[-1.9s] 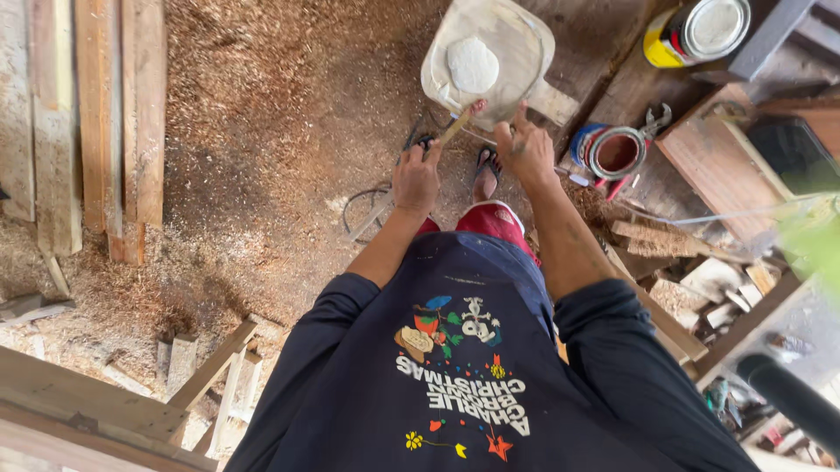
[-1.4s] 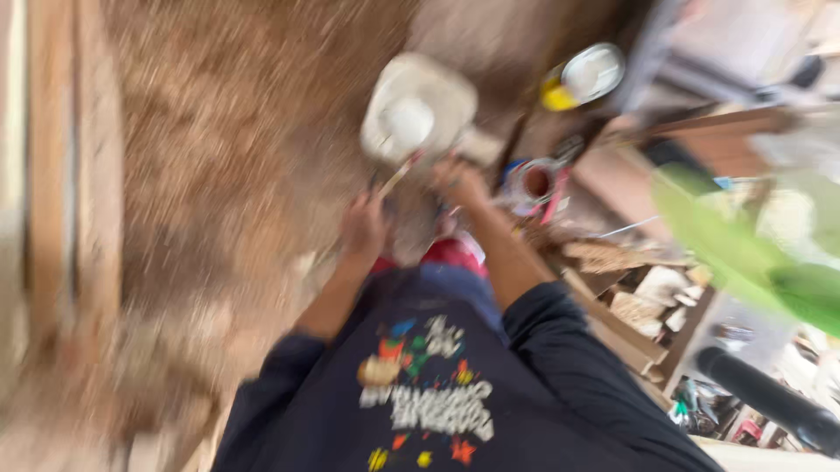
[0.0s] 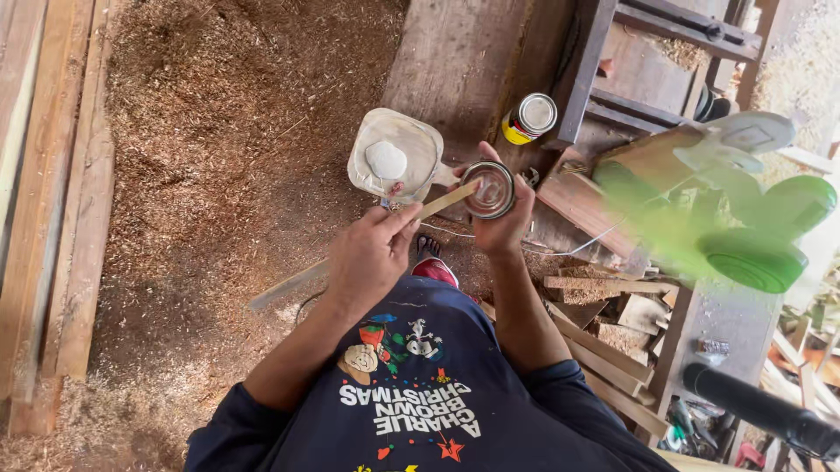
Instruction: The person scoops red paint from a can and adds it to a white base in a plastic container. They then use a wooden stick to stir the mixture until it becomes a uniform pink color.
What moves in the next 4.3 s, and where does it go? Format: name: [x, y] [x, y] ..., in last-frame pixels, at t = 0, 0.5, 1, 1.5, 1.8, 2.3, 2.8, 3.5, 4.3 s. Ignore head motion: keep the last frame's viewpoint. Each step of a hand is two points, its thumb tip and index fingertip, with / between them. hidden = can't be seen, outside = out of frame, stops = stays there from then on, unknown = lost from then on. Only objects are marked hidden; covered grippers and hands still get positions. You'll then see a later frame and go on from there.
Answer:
long wooden stick: [365, 246] [386, 238] [322, 189] [343, 229] [326, 238] [282, 206] [318, 137] [383, 234] [470, 250]
round metal can lid: [487, 190] [509, 197] [508, 215] [535, 186] [529, 185] [540, 180] [551, 203] [557, 187] [561, 174]
left hand: [417, 225]/[418, 207] [436, 227]/[442, 202] [423, 226]/[451, 205] [429, 220]/[452, 185] [445, 221]/[451, 181] [444, 217]/[445, 186] [437, 192]/[443, 188] [445, 215]/[446, 205] [491, 245]/[497, 238]
right hand: [516, 173]/[480, 145] [554, 188]/[511, 143] [536, 181]/[476, 174] [581, 175]/[542, 128] [574, 169]/[532, 123] [586, 158]/[527, 124] [597, 166]/[514, 155] [617, 179]/[569, 120] [576, 218]/[626, 137]

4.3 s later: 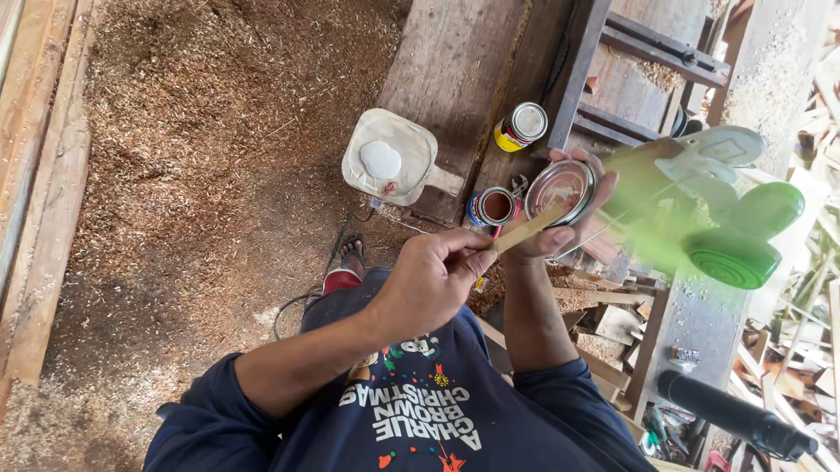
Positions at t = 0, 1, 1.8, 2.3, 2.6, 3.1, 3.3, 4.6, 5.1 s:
long wooden stick: [470, 260] [372, 234] [311, 255] [351, 213] [379, 210] [360, 208] [368, 216] [389, 221] [383, 238]
round metal can lid: [559, 193] [508, 213] [512, 252] [491, 245] stops
blue can of red paint: [492, 207] [492, 207] [492, 207] [492, 207] [462, 185] [443, 187] [443, 186] [452, 180] [453, 194]
left hand: [490, 256]/[496, 250] [441, 229]/[442, 216] [343, 238]/[340, 231] [379, 206]/[376, 201] [418, 203]/[414, 203] [400, 204]/[396, 205] [407, 210]/[403, 213] [416, 215]/[407, 211] [414, 226]/[408, 219]
right hand: [572, 235]/[620, 164] [549, 211]/[518, 172] [542, 254]/[522, 260] [452, 223]/[491, 200] [434, 208]/[464, 185] [419, 212]/[446, 184] [418, 213]/[446, 185] [430, 211]/[461, 185] [424, 219]/[457, 194]

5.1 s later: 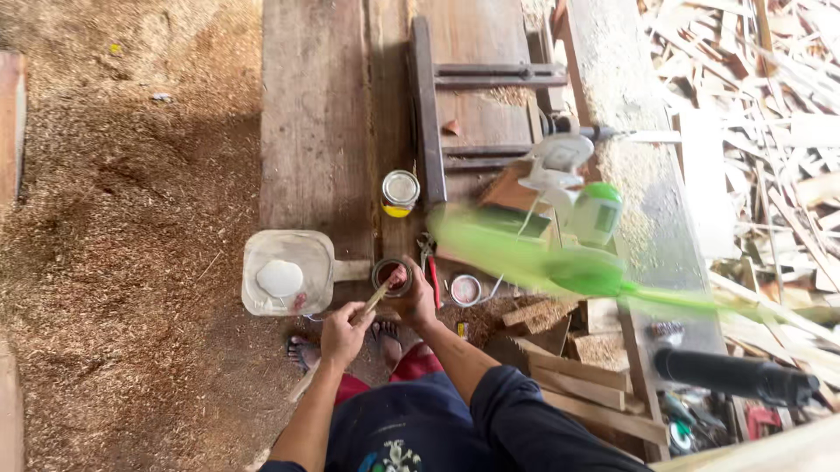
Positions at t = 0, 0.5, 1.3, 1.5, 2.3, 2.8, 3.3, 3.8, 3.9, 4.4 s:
long wooden stick: [348, 333] [354, 305] [292, 336] [281, 353] [263, 368] [288, 363] [274, 366] [286, 368] [294, 375] [290, 375]
blue can of red paint: [392, 277] [394, 262] [384, 262] [355, 261] [357, 257] stops
left hand: [374, 309]/[366, 302] [370, 298]/[368, 297] [304, 311]/[303, 308] [289, 326]/[287, 314] [279, 347]/[272, 335] [299, 347]/[289, 326] [282, 342]/[276, 329] [297, 348]/[289, 336] [302, 343]/[293, 330] [303, 354]/[298, 331]
right hand: [383, 294]/[406, 256] [391, 280]/[404, 255] [358, 282]/[377, 248] [335, 282]/[348, 245] [335, 276]/[351, 245] stops

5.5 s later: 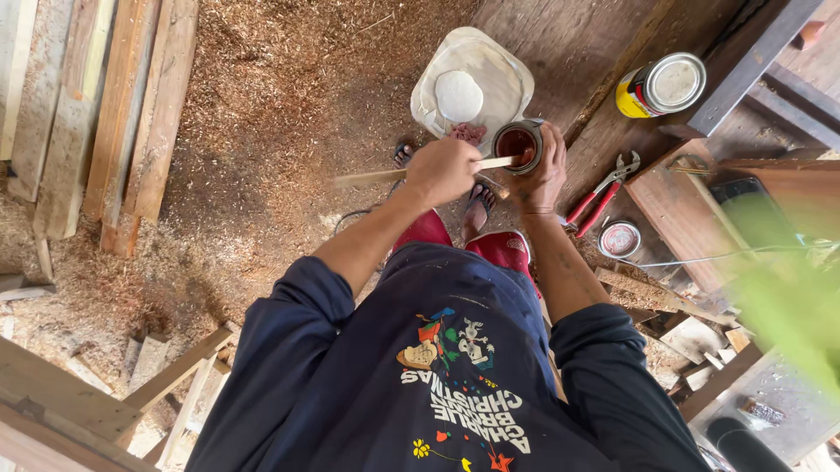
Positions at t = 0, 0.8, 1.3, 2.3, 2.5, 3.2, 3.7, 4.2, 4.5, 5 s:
long wooden stick: [433, 169] [471, 195] [465, 176] [454, 182] [454, 185] [459, 183] [457, 170] [415, 186] [405, 178] [419, 181]
blue can of red paint: [517, 147] [523, 137] [535, 132] [531, 130] [530, 131] [528, 131] [528, 133] [535, 133] stops
left hand: [472, 168]/[471, 169] [495, 175]/[495, 181] [487, 169]/[481, 162] [487, 169]/[482, 159] [487, 165]/[481, 162] [493, 168]/[488, 160] [489, 152]/[486, 143] [441, 166]/[448, 146] [438, 171]/[444, 152] [447, 162]/[444, 143]
right hand: [499, 159]/[540, 125] [509, 146]/[553, 122] [512, 145]/[559, 118] [506, 146]/[560, 117] [502, 148]/[559, 117] [505, 149]/[560, 119] [505, 145]/[557, 120] stops

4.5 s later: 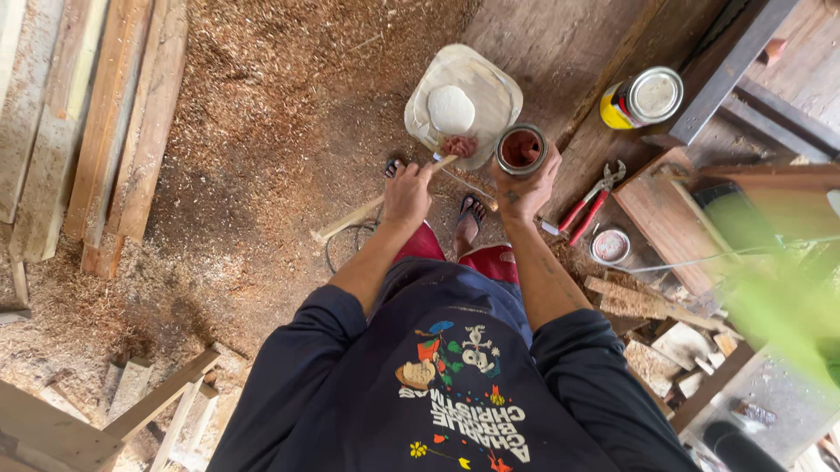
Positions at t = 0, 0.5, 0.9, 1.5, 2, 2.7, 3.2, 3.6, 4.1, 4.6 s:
long wooden stick: [391, 194] [406, 196] [400, 202] [409, 202] [417, 214] [407, 204] [403, 210] [405, 220] [390, 202] [408, 188]
blue can of red paint: [521, 149] [520, 149] [521, 150] [519, 152] [519, 150] [521, 150] [519, 153] [521, 153] [515, 151] [500, 159]
left hand: [423, 187]/[428, 168] [432, 178]/[429, 159] [422, 184]/[421, 173] [421, 197]/[428, 165] [426, 212]/[435, 184] [429, 193]/[429, 175] [412, 200]/[414, 182] [415, 208]/[415, 188] [407, 197]/[402, 178] [445, 175]/[445, 166]
right hand: [496, 157]/[540, 139] [494, 160]/[539, 140] [494, 159]/[539, 139] [490, 163]/[537, 139] [494, 160]/[538, 141] [494, 161]/[541, 141] [491, 163]/[538, 141] [493, 161]/[540, 142] [490, 160]/[535, 139] [482, 168]/[525, 138]

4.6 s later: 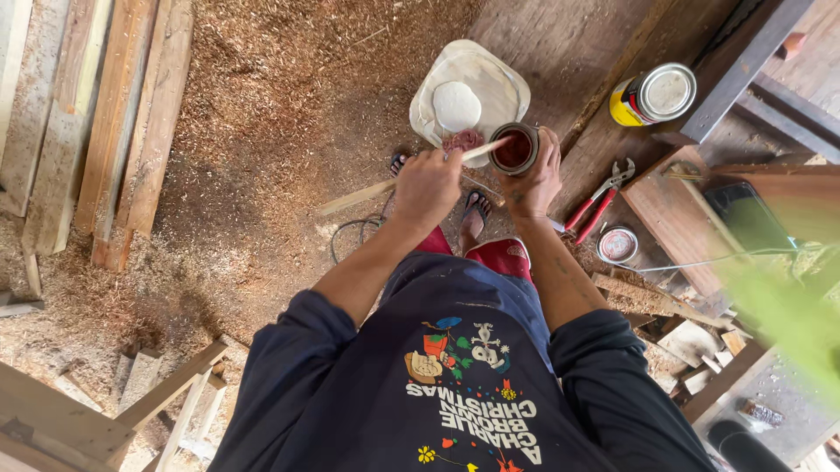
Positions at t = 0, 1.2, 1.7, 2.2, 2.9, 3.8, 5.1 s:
long wooden stick: [417, 176] [456, 191] [455, 167] [460, 187] [456, 192] [417, 164] [407, 190]
blue can of red paint: [513, 148] [522, 145] [528, 141] [529, 148] [550, 162] [518, 141] [520, 149]
left hand: [456, 164]/[457, 154] [480, 179]/[480, 179] [475, 167]/[474, 157] [483, 184]/[478, 174] [494, 185]/[490, 168] [437, 156]/[440, 153] [428, 178]/[437, 149]
right hand: [495, 158]/[540, 127] [502, 159]/[549, 130] [499, 154]/[554, 128] [503, 162]/[555, 135] [525, 173]/[580, 149] [491, 153]/[540, 131] [497, 152]/[543, 131]

